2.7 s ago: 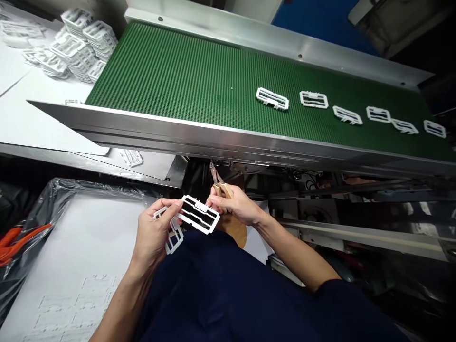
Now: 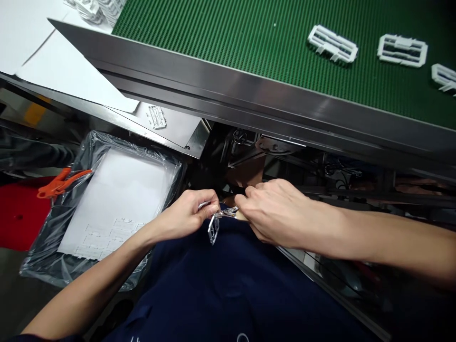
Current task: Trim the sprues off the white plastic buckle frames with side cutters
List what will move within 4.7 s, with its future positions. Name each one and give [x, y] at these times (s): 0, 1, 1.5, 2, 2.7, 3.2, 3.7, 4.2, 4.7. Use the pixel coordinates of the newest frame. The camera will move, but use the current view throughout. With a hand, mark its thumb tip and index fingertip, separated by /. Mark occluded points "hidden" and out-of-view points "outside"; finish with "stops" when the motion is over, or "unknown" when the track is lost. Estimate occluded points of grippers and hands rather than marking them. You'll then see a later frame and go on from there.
side cutters with tan handles: [234, 213] [243, 201] [242, 199] [242, 201] [240, 187] [255, 184] [280, 148] [330, 23] [240, 182]
bunch of white buckle frames: [204, 205] [205, 210] [206, 213] [205, 216] [206, 205] [208, 194] [215, 208] [198, 214] [173, 203]
white plastic buckle frame: [214, 228] [210, 207] [210, 211] [209, 214] [210, 202] [233, 186] hidden hidden hidden
white plastic buckle frame: [333, 45] [333, 45] [333, 45] [333, 45] [333, 45] [333, 45] [333, 45] [314, 37] [217, 199]
left hand: [219, 206]/[214, 215] [209, 175]/[227, 192] [211, 178]/[227, 195] [214, 186]/[228, 198] [208, 173]/[224, 179] [204, 165]/[221, 171] [227, 187]/[226, 190] [207, 192]/[206, 191] [206, 175]/[214, 183]
right hand: [251, 218]/[252, 216] [248, 203]/[245, 198] [246, 203]/[244, 197] [249, 204]/[246, 201] [228, 199]/[237, 201] [240, 193]/[243, 193] [269, 157]/[274, 160] [321, 48]/[339, 27] [244, 211]/[231, 182]

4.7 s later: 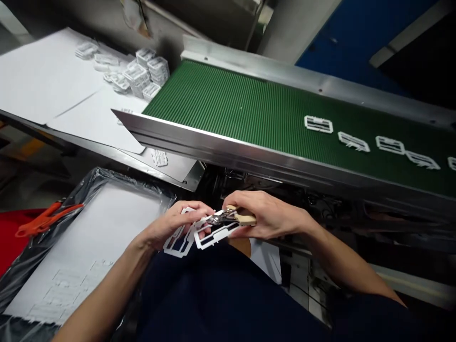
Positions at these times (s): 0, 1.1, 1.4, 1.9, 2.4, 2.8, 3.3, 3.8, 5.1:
side cutters with tan handles: [234, 216] [225, 213] [225, 213] [222, 214] [230, 235] [232, 239] [232, 241] [232, 226] [232, 223]
bunch of white buckle frames: [180, 236] [186, 226] [196, 214] [190, 224] [197, 229] [201, 232] [202, 236] [198, 234] [201, 247]
white plastic buckle frame: [216, 231] [212, 238] [214, 238] [208, 240] [209, 255] [211, 258] [213, 263] [211, 260] [214, 242]
left hand: [207, 210]/[213, 217] [211, 220]/[208, 224] [212, 220]/[207, 222] [206, 221]/[204, 223] [210, 233]/[206, 239] [212, 235]/[208, 242] [214, 240]/[211, 246] [213, 238]/[208, 244] [207, 223]/[217, 226]
right hand: [238, 239]/[227, 216] [217, 233]/[221, 225] [218, 232]/[221, 225] [215, 234]/[217, 226] [232, 242]/[229, 237] [246, 243]/[238, 239] [245, 241]/[244, 240] [228, 245]/[230, 240] [219, 233]/[225, 234]

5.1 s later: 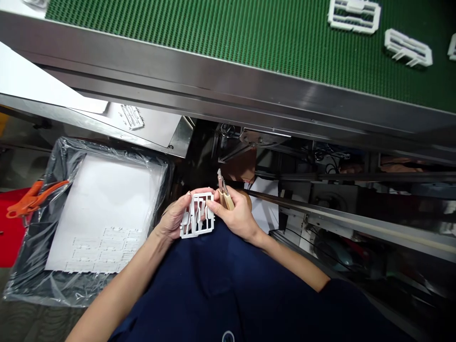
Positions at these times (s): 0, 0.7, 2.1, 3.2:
bunch of white buckle frames: [188, 219] [189, 216] [191, 216] [191, 201]
white plastic buckle frame: [203, 213] [192, 213] [194, 213] [210, 192]
left hand: [192, 193]/[207, 194] [183, 194]/[203, 194] [191, 191]/[204, 193] [188, 170]/[203, 173]
right hand: [208, 203]/[216, 203] [232, 196]/[228, 191] [213, 193]/[221, 193] [216, 202]/[223, 198]

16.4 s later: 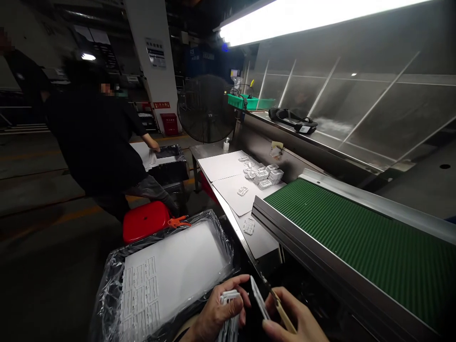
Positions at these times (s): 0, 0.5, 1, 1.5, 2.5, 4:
side cutters with tan handles: [279, 308] [245, 304] [253, 308] [264, 308] [250, 304] [259, 339]
bunch of white buckle frames: [229, 312] [218, 315] [212, 319] [212, 317] [211, 318] [206, 299]
white plastic buckle frame: [259, 299] [232, 294] [223, 303] [222, 301] [224, 304] [227, 338]
left hand: [243, 298]/[250, 279] [230, 293]/[234, 273] [217, 293]/[228, 275] [216, 293]/[228, 274] [218, 296]/[228, 278] [214, 308]/[213, 310]
right hand: [264, 323]/[268, 313] [231, 316]/[237, 299] [243, 316]/[249, 310] [259, 302]/[254, 302] [241, 309]/[246, 308] [238, 327]/[243, 332]

